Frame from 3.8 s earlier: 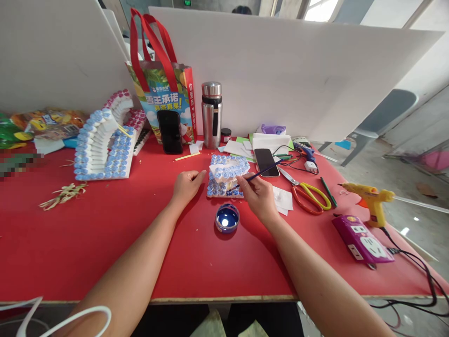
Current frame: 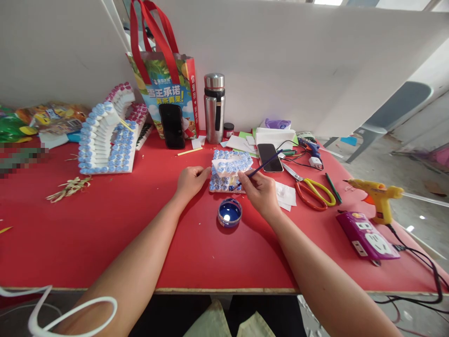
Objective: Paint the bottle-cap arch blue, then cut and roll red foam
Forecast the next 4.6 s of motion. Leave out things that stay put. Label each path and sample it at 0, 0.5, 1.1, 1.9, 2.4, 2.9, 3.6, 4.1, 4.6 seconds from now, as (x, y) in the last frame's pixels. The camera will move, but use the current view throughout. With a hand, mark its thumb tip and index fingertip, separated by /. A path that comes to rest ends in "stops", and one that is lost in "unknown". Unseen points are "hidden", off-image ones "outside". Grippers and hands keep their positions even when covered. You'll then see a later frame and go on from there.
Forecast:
blue paintbrush: (257, 169) (255, 171) (252, 171) (250, 173) stops
left hand: (210, 168)/(196, 179) (212, 169)/(198, 180) (213, 171)/(200, 183) (214, 172)/(202, 183) stops
right hand: (241, 175)/(242, 184) (237, 178)/(238, 186) (236, 179)/(236, 186) (234, 181)/(235, 187) stops

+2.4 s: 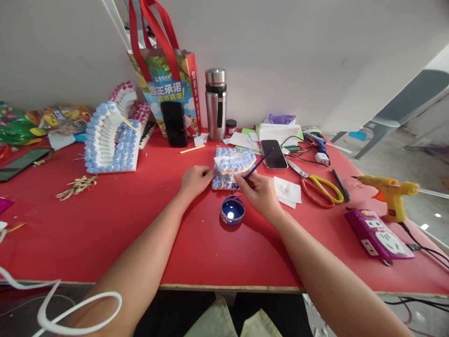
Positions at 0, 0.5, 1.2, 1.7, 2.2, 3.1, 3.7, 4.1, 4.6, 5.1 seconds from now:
blue paintbrush: (253, 170) (253, 170) (252, 171) (251, 171) (252, 171) (251, 171) (250, 171) (250, 171) (250, 171) (267, 166)
right hand: (237, 178)/(237, 185) (237, 179)/(238, 186) (236, 180)/(238, 187) (236, 179)/(238, 187) (236, 179)/(239, 187) (236, 179)/(238, 187) (235, 180)/(238, 186) (236, 180)/(238, 187) (235, 180)/(238, 188) (253, 165)/(252, 176)

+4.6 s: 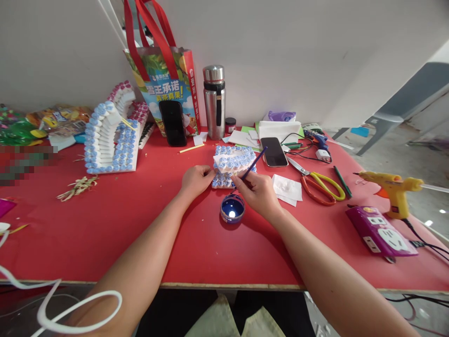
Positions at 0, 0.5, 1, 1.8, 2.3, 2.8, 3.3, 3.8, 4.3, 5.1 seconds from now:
blue paintbrush: (249, 169) (266, 163) (262, 165) (260, 165) (259, 166) (260, 164) (260, 164) (258, 167) (258, 166) (270, 172)
left hand: (216, 171)/(206, 181) (215, 171)/(205, 181) (215, 170)/(205, 180) (215, 170)/(205, 180) (216, 169)/(205, 180) (215, 170)/(205, 180) (213, 168)/(200, 180) (212, 168)/(200, 179) (213, 167)/(200, 178) (199, 158)/(187, 174)
right hand: (234, 179)/(237, 186) (252, 163)/(251, 174) (246, 168)/(247, 173) (248, 165)/(248, 175) (246, 167)/(245, 176) (246, 167)/(246, 176) (252, 162)/(250, 177) (252, 162)/(248, 175) (250, 163)/(247, 176) (275, 157)/(269, 172)

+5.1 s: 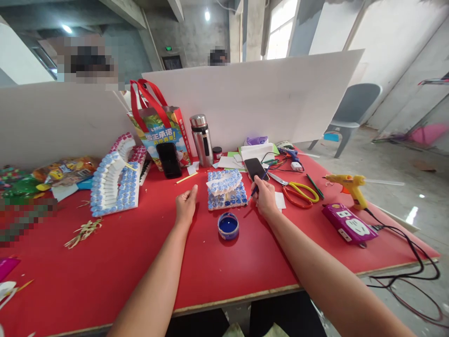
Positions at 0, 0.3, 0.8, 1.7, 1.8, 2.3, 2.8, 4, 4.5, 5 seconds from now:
blue paintbrush: (255, 188) (253, 193) (257, 191) (260, 185) (261, 187) (269, 194) (247, 184) (256, 178) (254, 182) (253, 181)
small jar of blue paint: (228, 226) (228, 226) (228, 226) (223, 225) (222, 225) (217, 222) (218, 220) (239, 231) stops
left hand: (196, 186)/(187, 201) (196, 188)/(194, 204) (207, 224)/(205, 230) (232, 232)/(223, 213) (230, 230)/(220, 212) (226, 227)/(214, 209) (228, 223)/(216, 207) (251, 252)/(236, 215) (222, 218)/(223, 217) (227, 223)/(228, 220)
right hand: (256, 176)/(255, 189) (253, 179)/(251, 192) (257, 180)/(254, 193) (255, 181)/(257, 189) (258, 181)/(260, 190) (271, 189)/(263, 194) (236, 187)/(235, 197) (255, 170)/(255, 180) stops

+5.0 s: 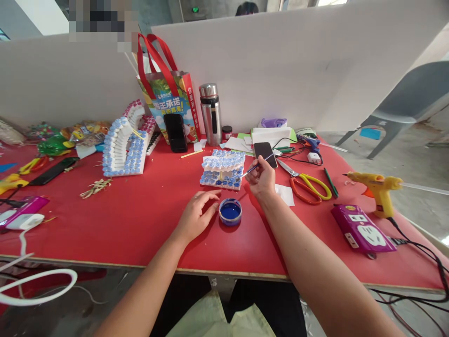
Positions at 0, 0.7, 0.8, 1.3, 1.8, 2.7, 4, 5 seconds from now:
blue and white bottle-cap arch model: (223, 169) (223, 169) (223, 169) (223, 169) (223, 169) (223, 169) (220, 171) (212, 157)
blue paintbrush: (255, 166) (254, 167) (256, 166) (254, 166) (247, 168) (252, 164) (264, 163) (263, 156)
left hand: (218, 203)/(220, 201) (217, 202)/(221, 201) (212, 199)/(217, 199) (190, 185)/(191, 185) (192, 174)/(194, 173) (191, 159)/(194, 164) (201, 167)/(201, 166) (200, 164)/(198, 165)
right hand: (259, 154)/(257, 166) (257, 156)/(255, 166) (257, 155)/(256, 167) (256, 156)/(255, 167) (249, 157)/(248, 168) (258, 155)/(256, 159) (262, 160)/(263, 161) (259, 152)/(259, 146)

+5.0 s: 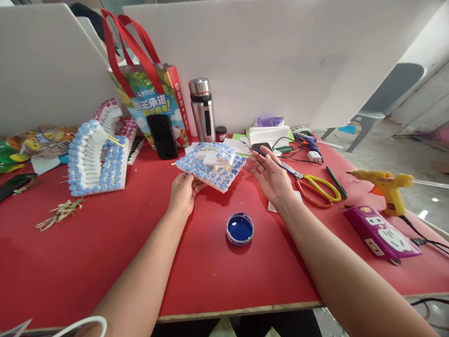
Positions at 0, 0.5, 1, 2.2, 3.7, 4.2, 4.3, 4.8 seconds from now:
blue and white bottle-cap arch model: (211, 165) (215, 156) (219, 154) (227, 168) (210, 161) (210, 168) stops
blue paintbrush: (270, 159) (268, 161) (259, 175) (274, 158) (261, 165) (264, 166) (267, 166) (276, 165)
left hand: (198, 173)/(195, 175) (203, 173)/(198, 171) (208, 173)/(202, 169) (199, 174)/(209, 164) (201, 173)/(199, 167) (188, 166)/(177, 163) (195, 167)/(191, 163) (240, 257)/(241, 192)
right hand: (266, 156)/(264, 149) (266, 155)/(265, 152) (242, 172)/(243, 166) (261, 157)/(251, 161) (254, 162)/(253, 159) (255, 164)/(254, 158) (258, 163)/(256, 158) (263, 157)/(259, 156)

